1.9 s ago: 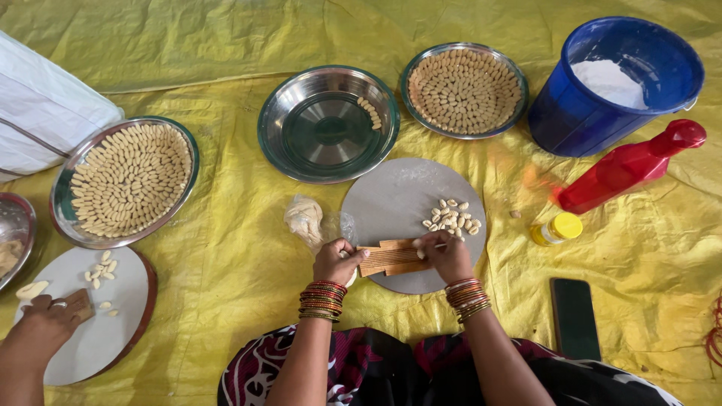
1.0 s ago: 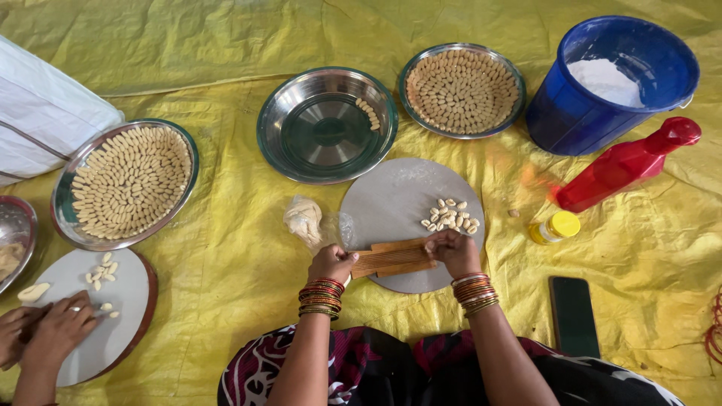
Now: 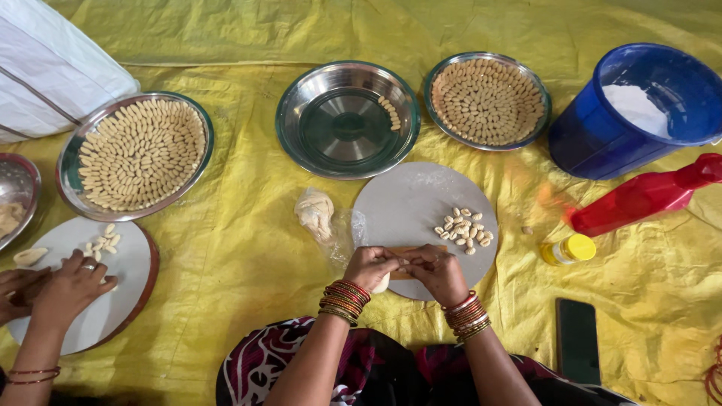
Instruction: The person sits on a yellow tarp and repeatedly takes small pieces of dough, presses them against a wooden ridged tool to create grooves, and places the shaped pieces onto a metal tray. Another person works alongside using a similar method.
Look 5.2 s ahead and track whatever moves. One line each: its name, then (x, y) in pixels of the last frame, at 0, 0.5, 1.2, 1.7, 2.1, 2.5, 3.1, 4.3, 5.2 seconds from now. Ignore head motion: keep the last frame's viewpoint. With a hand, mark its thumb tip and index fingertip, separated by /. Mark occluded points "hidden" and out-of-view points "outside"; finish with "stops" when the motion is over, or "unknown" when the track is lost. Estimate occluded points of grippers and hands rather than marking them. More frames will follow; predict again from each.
ridged wooden paddle: (402, 262) (406, 258) (404, 263) (406, 266) (411, 266) (412, 265) (408, 261) (418, 270) (414, 261)
palm-sized lump of dough: (381, 282) (389, 279) (393, 287) (373, 279) (371, 288) (372, 281) (368, 282) (365, 284) (374, 271)
small dough piece: hidden hidden hidden hidden hidden (430, 255) (415, 262) (433, 266) (437, 220)
left hand: (402, 262)/(398, 263) (401, 256)/(398, 260) (391, 255)/(389, 263) (378, 256)/(366, 243) (380, 264)/(361, 251) (387, 256)/(374, 262) (385, 254)/(370, 261) (385, 259)/(368, 266) (375, 241)/(377, 241)
right hand: (406, 269)/(404, 257) (417, 254)/(417, 250) (428, 252)/(425, 247) (436, 250)/(431, 246) (441, 245)/(440, 247) (437, 254)/(431, 252) (420, 263)/(419, 258) (447, 260)/(441, 259) (434, 253)/(427, 246)

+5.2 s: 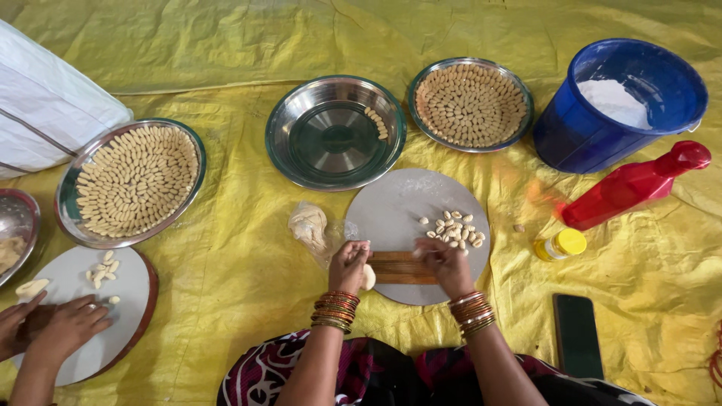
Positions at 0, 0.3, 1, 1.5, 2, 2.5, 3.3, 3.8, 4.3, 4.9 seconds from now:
palm-sized lump of dough: (368, 276) (375, 272) (386, 285) (384, 278) (376, 275) (381, 286) (364, 277) (362, 282) (352, 268) (357, 270)
small dough piece: hidden hidden hidden hidden (443, 241) (439, 244) (437, 252) (437, 244) (440, 247) (422, 257)
left hand: (367, 246)/(369, 246) (368, 241)/(379, 241) (402, 267)/(407, 255) (402, 261)/(394, 250) (380, 246)/(381, 258) (397, 276)/(387, 281) (370, 256)/(368, 256) (373, 241)/(361, 269) (361, 263)/(346, 255) (378, 252)/(366, 262)
right hand: (426, 254)/(418, 248) (384, 282)/(379, 261) (399, 277)/(395, 272) (405, 270)/(396, 265) (452, 244)/(449, 238) (441, 244)/(438, 244) (446, 246)/(432, 240) (439, 251)/(434, 248) (443, 249)/(438, 247) (426, 258)/(422, 255)

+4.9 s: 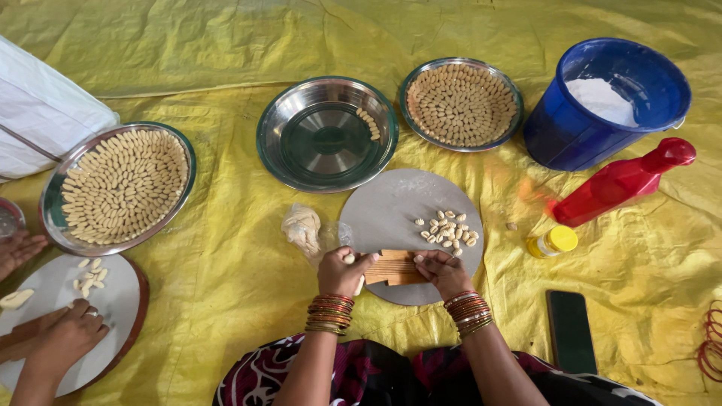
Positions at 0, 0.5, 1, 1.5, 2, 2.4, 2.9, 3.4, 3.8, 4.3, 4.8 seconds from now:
palm-sized lump of dough: (354, 272) (358, 261) (355, 262) (357, 263) (353, 262) (351, 260) (345, 270) (375, 281) (386, 281) (381, 277) (362, 278)
small dough piece: (419, 258) (407, 265) (413, 264) (420, 264) (421, 265) (419, 264) (442, 239) hidden hidden hidden hidden
left hand: (375, 253)/(363, 264) (380, 254)/(364, 268) (378, 255)/(362, 268) (380, 256)/(363, 267) (377, 256)/(361, 267) (376, 254)/(359, 266) (359, 265)/(348, 269) (375, 248)/(385, 250) (390, 252)/(403, 259) (399, 261)/(394, 248) (365, 242)/(369, 256)
right hand: (423, 259)/(419, 256) (411, 265)/(410, 260) (418, 264)/(418, 260) (428, 265)/(428, 262) (436, 267)/(430, 262) (418, 265)/(422, 262) (451, 241)/(447, 232) (382, 282)/(377, 269) (394, 272)/(389, 266) (401, 267)/(396, 263) (470, 239)/(465, 237)

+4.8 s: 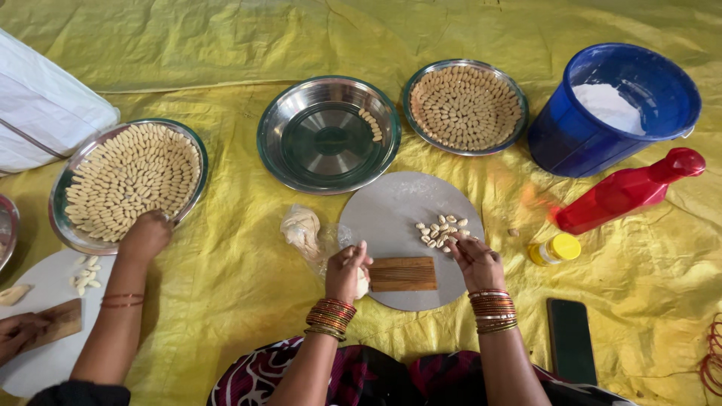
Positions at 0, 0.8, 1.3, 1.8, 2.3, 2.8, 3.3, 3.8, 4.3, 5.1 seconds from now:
palm-sized lump of dough: (361, 282) (351, 275) (351, 277) (351, 266) (359, 264) (359, 264) (359, 264) (358, 264) (355, 263) (352, 261)
small dough piece: (451, 242) (454, 244) (448, 248) (436, 254) (409, 265) (406, 266) (414, 265) (417, 266) (408, 266) (414, 269)
left hand: (365, 245)/(369, 259) (360, 272)/(348, 270) (361, 276)/(346, 267) (376, 261)/(360, 272) (380, 258)/(362, 271) (380, 258)/(359, 270) (379, 258)/(358, 269) (377, 257)/(359, 270) (376, 256)/(358, 268) (373, 256)/(354, 267)
right hand: (471, 244)/(466, 242) (459, 244)/(453, 242) (451, 247)/(444, 241) (438, 256)/(434, 252) (410, 267)/(409, 261) (410, 266)/(411, 261) (421, 268)/(419, 263) (427, 268)/(425, 267) (410, 265)/(417, 261) (416, 268)/(418, 269)

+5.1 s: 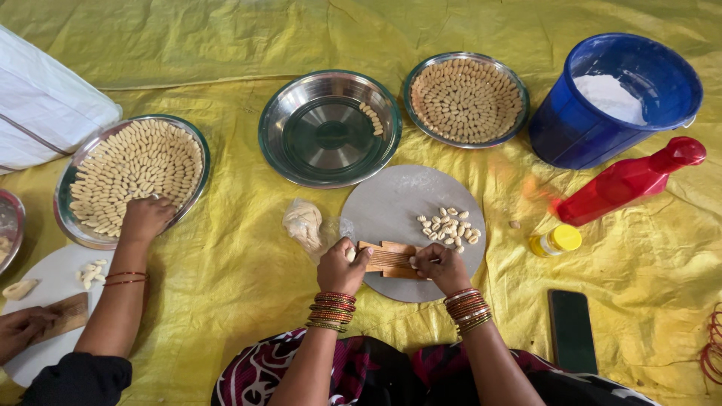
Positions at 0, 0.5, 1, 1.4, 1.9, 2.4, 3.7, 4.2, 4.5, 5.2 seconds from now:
small dough piece: (413, 261) (423, 252) (431, 241) (432, 249) (433, 242) (429, 247) (408, 257) (414, 257) (412, 257) (435, 217)
right hand: (415, 260)/(417, 261) (426, 253)/(425, 250) (432, 243)/(426, 249) (434, 250)/(423, 242) (439, 244)/(431, 241) (436, 244)/(430, 243) (417, 257)/(415, 254) (423, 259)/(419, 255) (421, 253)/(418, 247) (447, 214)/(445, 211)

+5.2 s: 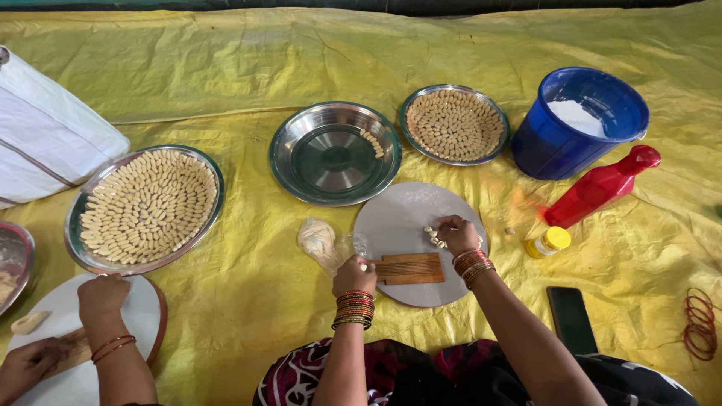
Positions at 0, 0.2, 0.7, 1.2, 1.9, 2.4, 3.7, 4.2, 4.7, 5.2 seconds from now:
palm-sized lump of dough: (363, 267) (365, 266) (400, 297) (408, 292) (385, 285) (371, 291) hidden (379, 265) stops
small dough piece: (437, 224) (420, 206) stops
small dough piece: hidden hidden hidden hidden (440, 253) (437, 255) (430, 257) (426, 259) (413, 262) (407, 266)
left hand: (373, 265)/(367, 267) (380, 253)/(374, 267) (411, 263)/(411, 259) (416, 259)/(409, 255) (381, 260)/(377, 243) (369, 256)/(366, 260) (368, 264)/(358, 268) (398, 257)/(383, 267) stops
right hand: (442, 225)/(440, 223) (428, 229)/(426, 224) (412, 288)/(406, 282) (414, 276)/(410, 274) (446, 255)/(441, 248) (441, 255)/(440, 250) (430, 256)/(424, 255) (430, 259)/(427, 255) (416, 261)/(411, 257) (411, 266)/(409, 259)

